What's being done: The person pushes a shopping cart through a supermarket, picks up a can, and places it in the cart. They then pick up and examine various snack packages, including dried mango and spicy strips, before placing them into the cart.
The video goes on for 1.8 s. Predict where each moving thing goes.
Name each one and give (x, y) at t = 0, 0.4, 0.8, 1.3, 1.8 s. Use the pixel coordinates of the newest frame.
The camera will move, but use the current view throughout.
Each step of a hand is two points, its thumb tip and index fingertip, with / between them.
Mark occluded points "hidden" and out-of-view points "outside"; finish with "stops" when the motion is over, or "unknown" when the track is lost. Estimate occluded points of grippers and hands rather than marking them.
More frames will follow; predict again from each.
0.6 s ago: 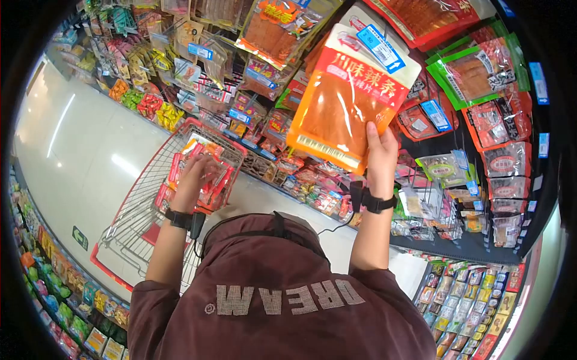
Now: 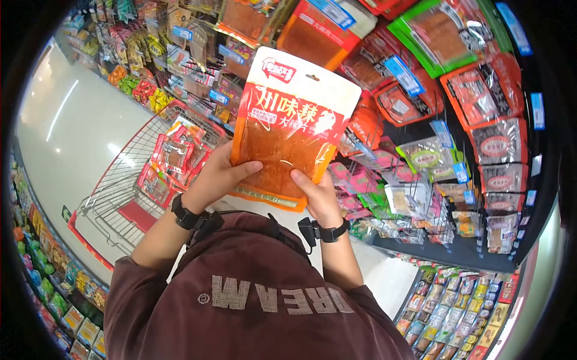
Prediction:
orange and red spicy strips package: (290, 129) (288, 150) (296, 200) (252, 187) (288, 188)
left hand: (260, 162)/(260, 145) (293, 209)/(283, 181) (276, 232)/(274, 208) (267, 240)/(260, 215) (257, 234)/(238, 205)
right hand: (298, 169)/(297, 154) (307, 220)/(301, 204) (314, 230)/(313, 213) (289, 252)/(285, 227) (293, 233)/(293, 220)

